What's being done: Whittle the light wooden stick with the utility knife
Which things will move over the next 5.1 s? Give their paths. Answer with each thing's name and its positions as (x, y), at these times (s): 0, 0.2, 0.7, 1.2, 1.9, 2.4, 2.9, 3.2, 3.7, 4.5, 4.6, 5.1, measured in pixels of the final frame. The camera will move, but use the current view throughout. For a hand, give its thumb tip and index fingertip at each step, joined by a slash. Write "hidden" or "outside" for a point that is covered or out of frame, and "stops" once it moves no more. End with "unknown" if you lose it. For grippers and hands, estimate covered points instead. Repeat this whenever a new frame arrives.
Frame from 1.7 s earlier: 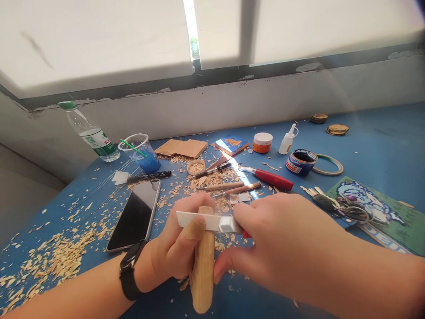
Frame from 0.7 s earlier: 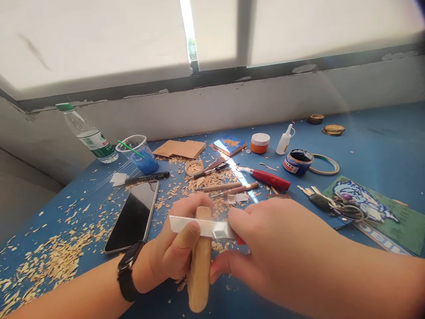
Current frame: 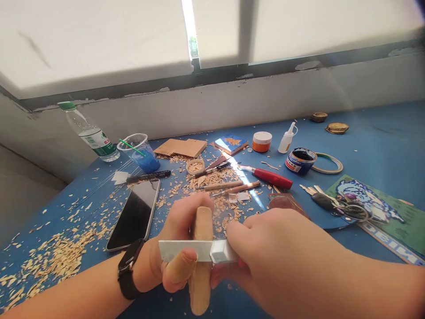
light wooden stick: (201, 265) (201, 263) (205, 258) (211, 248) (207, 251) (204, 246) (206, 248) (204, 245) (206, 249) (206, 246) (204, 252) (206, 252)
red and black utility knife: (229, 252) (229, 249) (230, 247) (237, 235) (234, 239) (235, 225) (234, 237) (234, 225) (234, 232) (233, 235) (234, 222) (233, 242)
left hand: (201, 258)/(218, 218) (204, 247)/(211, 232) (207, 238)/(213, 218) (214, 229)/(217, 212) (205, 235)/(212, 216) (200, 212)/(206, 222) (205, 228)/(209, 218) (200, 214)/(206, 222) (203, 216)/(209, 220) (201, 217)/(208, 217) (200, 207)/(206, 221) (201, 233)/(208, 216)
right hand: (229, 263)/(239, 262) (226, 256)/(239, 254) (250, 267)/(241, 272) (249, 245)/(252, 254) (247, 253)/(259, 264) (228, 245)/(246, 245) (239, 253)/(256, 255) (229, 251)/(252, 248) (229, 254)/(251, 252) (235, 251)/(251, 250) (222, 250)/(248, 242) (240, 256)/(247, 266)

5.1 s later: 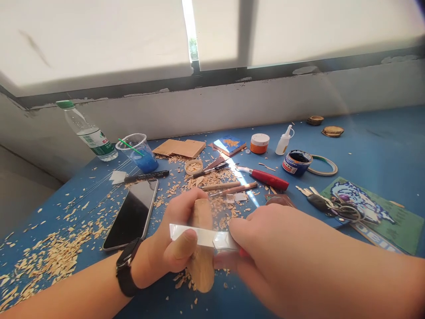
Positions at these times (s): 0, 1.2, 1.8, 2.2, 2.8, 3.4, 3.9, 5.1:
light wooden stick: (203, 250) (205, 247) (204, 239) (200, 240) (202, 251) (200, 246) (199, 249) (196, 249)
red and black utility knife: (230, 241) (233, 238) (230, 225) (231, 217) (228, 241) (231, 216) (226, 242) (226, 221)
left hand: (198, 231)/(206, 216) (205, 227)/(207, 218) (200, 209)/(201, 217) (198, 202)/(203, 218) (195, 235)/(207, 220) (199, 201)/(203, 222) (194, 229)/(206, 217) (194, 212)/(209, 217)
right hand: (236, 255)/(242, 264) (233, 255)/(248, 262) (231, 238)/(245, 244) (216, 236)/(241, 233) (222, 261)/(241, 265) (202, 252)/(245, 233) (228, 254)/(238, 262) (200, 261)/(237, 238)

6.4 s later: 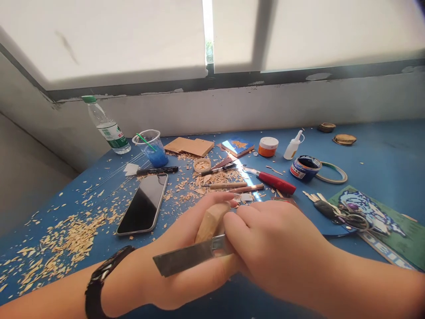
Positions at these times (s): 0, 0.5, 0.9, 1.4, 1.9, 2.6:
light wooden stick: (207, 230) (203, 236) (205, 235) (207, 233) (201, 237) (210, 229)
red and black utility knife: (226, 245) (230, 221) (225, 235) (231, 242) (231, 220) (232, 215)
left hand: (230, 258)/(244, 209) (239, 230)/(230, 201) unknown
right hand: (244, 237)/(240, 241) (245, 225)/(241, 227) (239, 237)/(239, 242) (250, 236)/(249, 241) (254, 223)/(247, 230) (232, 218)/(243, 220)

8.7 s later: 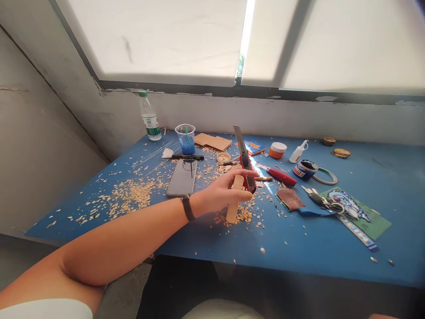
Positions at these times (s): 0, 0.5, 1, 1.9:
light wooden stick: (234, 199) (235, 200) (234, 199) (244, 189)
red and black utility knife: (245, 160) (246, 161) (244, 157) (265, 153)
left hand: (255, 198)/(262, 177) (254, 198)/(261, 177) (252, 195)/(258, 173) (263, 196)/(252, 164)

